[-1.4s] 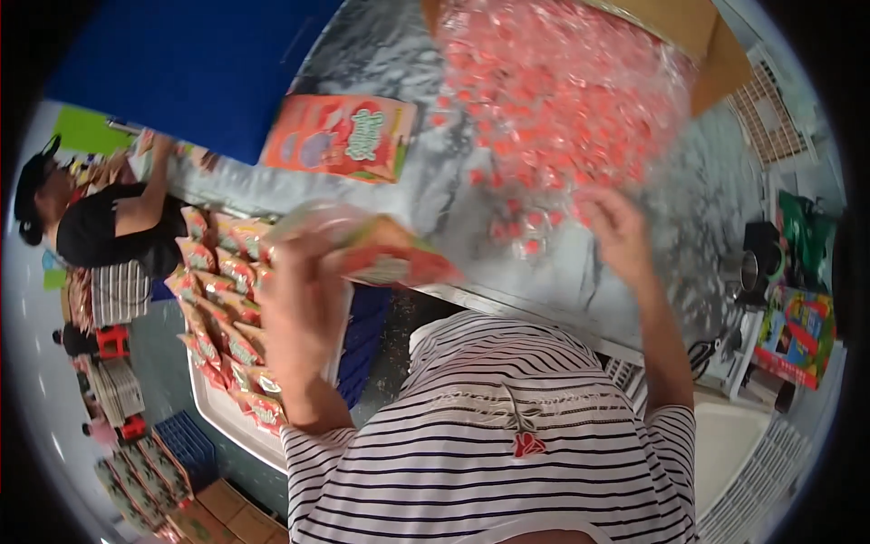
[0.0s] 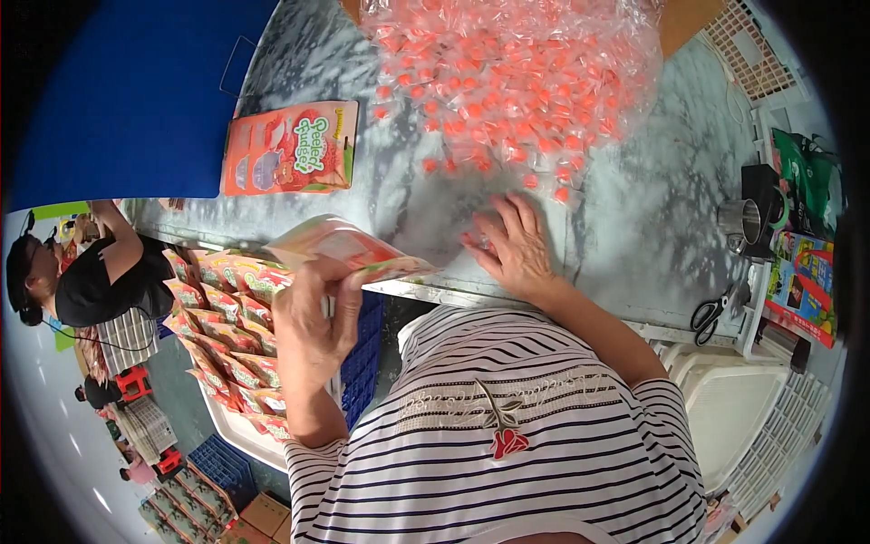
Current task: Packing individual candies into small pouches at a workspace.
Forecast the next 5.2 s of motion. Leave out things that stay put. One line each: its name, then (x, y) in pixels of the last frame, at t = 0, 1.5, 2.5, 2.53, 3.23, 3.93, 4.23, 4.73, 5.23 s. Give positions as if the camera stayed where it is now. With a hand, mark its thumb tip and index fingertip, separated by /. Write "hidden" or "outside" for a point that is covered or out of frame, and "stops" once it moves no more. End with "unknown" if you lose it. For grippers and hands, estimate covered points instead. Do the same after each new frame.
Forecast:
pink Peeled Fudge pouch: (351, 253) (402, 220) (397, 224) (396, 224) (392, 237) stops
handful of wrapped red candies: (487, 237) (500, 217) hidden hidden hidden hidden hidden hidden hidden
handful of wrapped red candies: hidden hidden hidden hidden hidden (526, 238) (520, 246) (516, 240) (495, 229)
left hand: (359, 274)/(343, 274) (407, 256)/(396, 247) (419, 279)/(419, 267) (416, 283)/(416, 270) (383, 270)/(381, 265) (383, 267)/(381, 261) (384, 267)/(382, 260) (385, 265)/(383, 261) (390, 274)/(387, 266)
right hand: (474, 247)/(480, 216) (504, 227)/(494, 211) (432, 245)/(418, 228) (429, 251)/(416, 236) (553, 193)/(546, 165) (577, 215)/(556, 197) (571, 209)/(546, 184) (546, 242)/(547, 199) (480, 267)/(490, 219)

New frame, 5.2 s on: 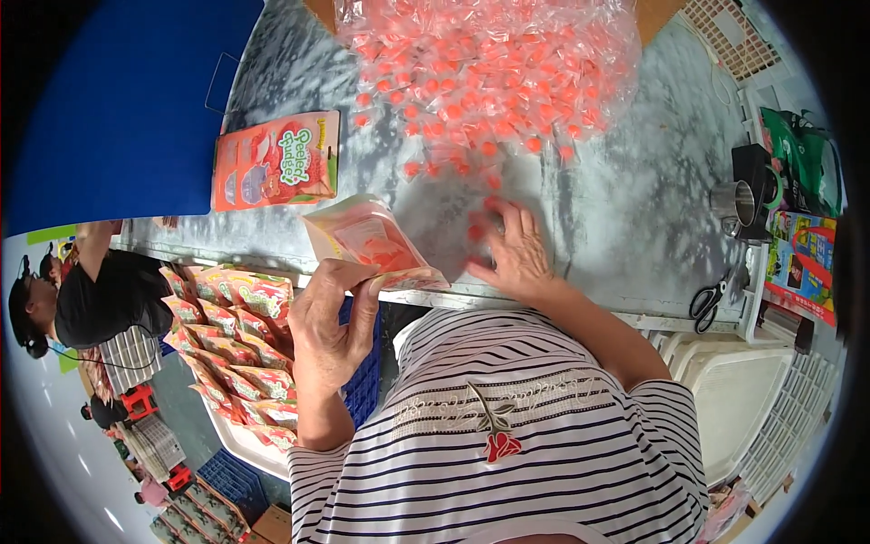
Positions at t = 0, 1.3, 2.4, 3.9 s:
pink Peeled Fudge pouch: (371, 246) (458, 240) (439, 260) (466, 265)
handful of wrapped red candies: (484, 228) (557, 183) hidden hidden
left hand: (375, 278)/(370, 271) (465, 276)/(471, 261) (423, 268)/(413, 207) (410, 218)/(449, 222)
right hand: (471, 268)/(478, 219) (565, 207)/(560, 208) (512, 297)/(502, 285) (522, 225)/(513, 204)

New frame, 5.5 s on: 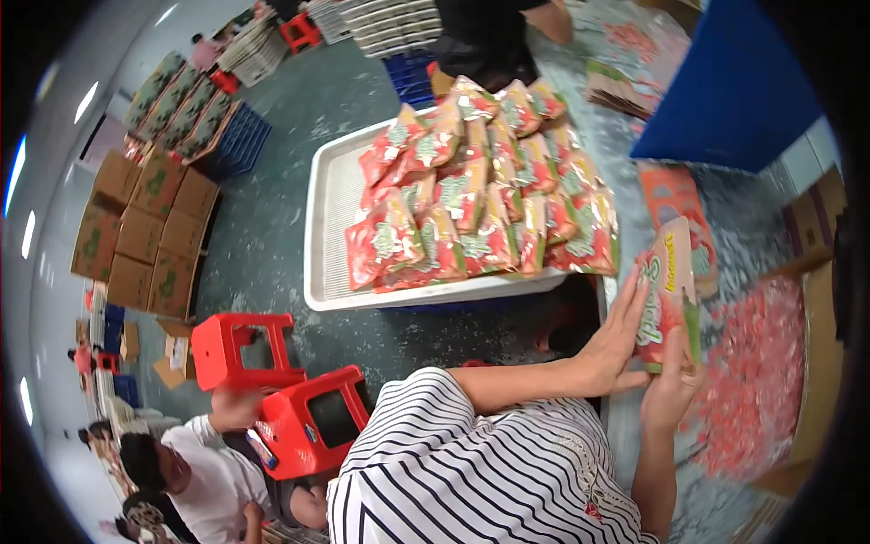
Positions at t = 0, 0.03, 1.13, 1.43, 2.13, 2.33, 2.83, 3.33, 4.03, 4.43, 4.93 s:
pink Peeled Fudge pouch: (667, 295) (655, 283) (402, 207) (442, 167) stops
pink Peeled Fudge pouch: (677, 211) (677, 211) (677, 211) (676, 230) (653, 349) (653, 376) (647, 421) (638, 429) (630, 404) (644, 411) (634, 407)
left hand: (639, 372)/(644, 279) (631, 357)/(630, 261) (454, 209)/(437, 165) (654, 300)/(676, 281) (645, 397)/(648, 395) (638, 440)/(647, 434) (650, 430)/(678, 440) (637, 429)/(661, 436) (618, 447)/(627, 453) (631, 440)/(644, 432) (640, 418)/(647, 414)
right hand: (678, 334)/(664, 331) (663, 320)/(649, 318) (623, 386)/(613, 380) (626, 425)/(617, 417) (650, 423)/(639, 413) (657, 422)/(645, 420) (658, 439)/(652, 449) (657, 435)/(644, 442) (642, 428)/(640, 425) (689, 410)/(711, 400) (638, 470)/(671, 460)

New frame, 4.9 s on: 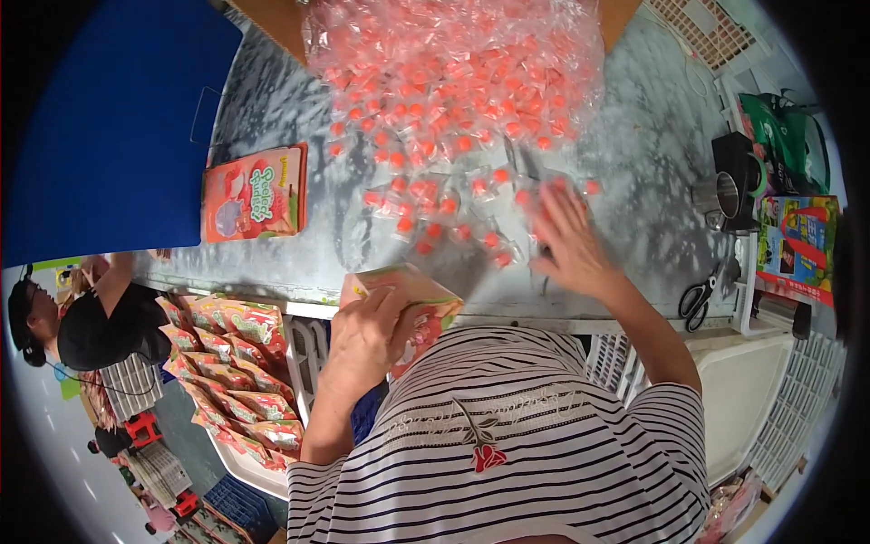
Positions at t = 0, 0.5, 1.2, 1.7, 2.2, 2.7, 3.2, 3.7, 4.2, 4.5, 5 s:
pink Peeled Fudge pouch: (405, 310) (398, 311) (405, 310) (428, 295) (448, 288) (456, 279) (465, 297) (458, 300) (439, 283) (439, 300) (415, 306)
handful of wrapped red candies: (544, 207) (573, 219) (563, 219) (582, 228) (514, 252) hidden hidden hidden hidden hidden hidden
left hand: (413, 312)/(409, 302) (395, 308)/(392, 299) (405, 308)/(400, 301) (442, 305)/(439, 291) (488, 305)/(494, 291) (510, 311)/(521, 292) (471, 337)/(476, 322) (469, 329)/(469, 316) (482, 319)/(480, 305) (449, 327)/(444, 315) (414, 320)/(410, 308)
right hand: (533, 250)/(529, 202) (649, 187)/(639, 173) (538, 240)/(567, 192) (570, 228)/(573, 216) (493, 258)/(501, 250) (503, 220)/(499, 226) (546, 265)/(545, 242) (518, 227)/(508, 210) (493, 291)/(490, 264) (501, 264)/(495, 241) (527, 222)/(542, 191)

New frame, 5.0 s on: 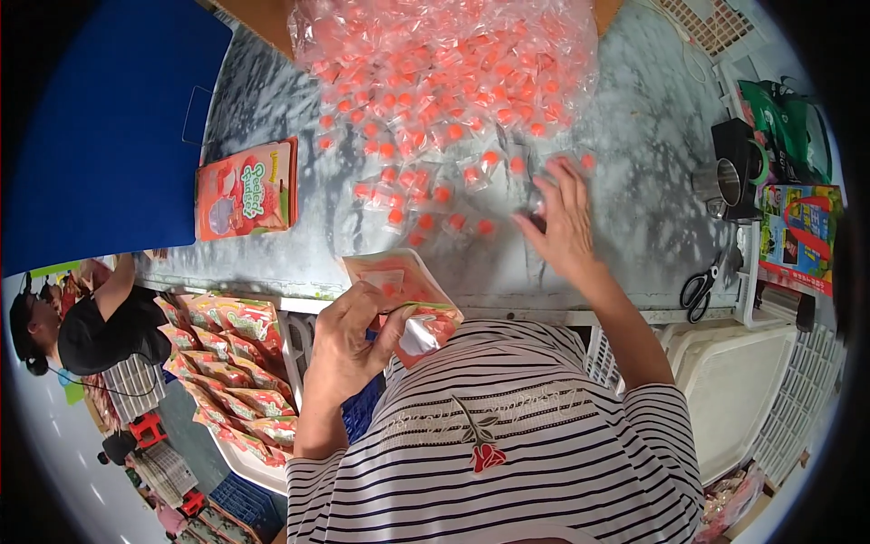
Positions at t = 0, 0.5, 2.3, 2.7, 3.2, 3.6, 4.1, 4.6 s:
pink Peeled Fudge pouch: (405, 299) (419, 291) (431, 277) (433, 278) (436, 269) (419, 263) (401, 304) (329, 309)
handful of wrapped red candies: hidden (531, 187) (554, 184) (553, 190) (500, 214) (450, 245) hidden hidden
left hand: (406, 314)/(401, 301) (419, 307)/(418, 292) (450, 289)/(444, 279) (458, 289)/(452, 278) (471, 294)/(462, 281) (460, 291)/(461, 278) (450, 353)/(445, 343) (327, 319)/(319, 328)
right hand: (523, 211)/(538, 179) (517, 209)/(518, 177) (538, 184)/(541, 172) (539, 190)/(542, 179) (487, 193)/(477, 199) (472, 259)/(451, 229) (443, 365)/(457, 329) (454, 230)/(463, 187)

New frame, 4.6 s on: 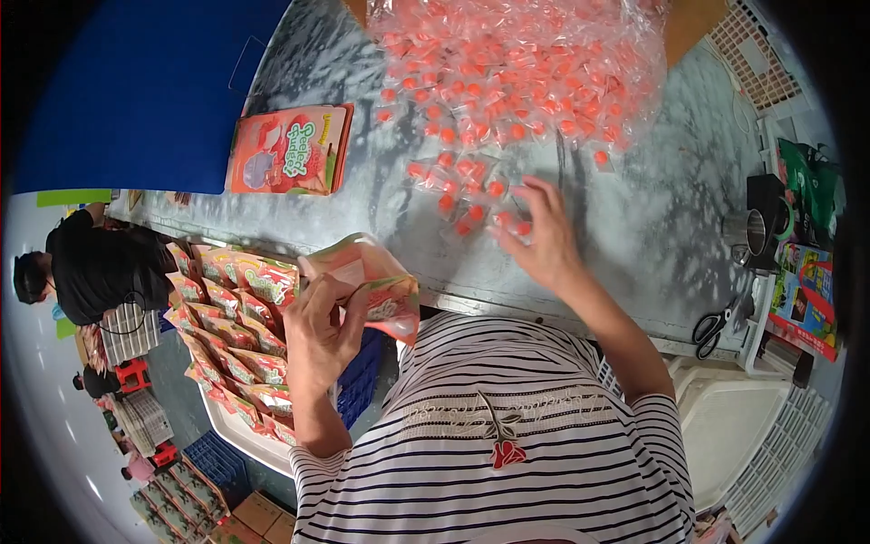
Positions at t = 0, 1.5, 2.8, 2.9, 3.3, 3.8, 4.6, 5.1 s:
pink Peeled Fudge pouch: (367, 283) (400, 280) (401, 277) (408, 275) (445, 259) (465, 241) (425, 286) (331, 267)
handful of wrapped red candies: (496, 218) (493, 232) (472, 246) (493, 244) (522, 237) (486, 222) hidden hidden
left hand: (363, 293)/(353, 300) (403, 299)/(398, 289) (402, 289)/(396, 288) (410, 290)/(404, 286) (471, 287)/(467, 273) (495, 283)/(486, 276) (428, 336)/(418, 327) (352, 313)/(333, 309)
right hand: (499, 227)/(515, 186) (487, 265)/(492, 219) (474, 260)/(468, 246) (496, 256)/(492, 242) (519, 232)/(517, 227) (520, 210)/(508, 195) (510, 175)/(499, 165) (465, 204)/(466, 157)

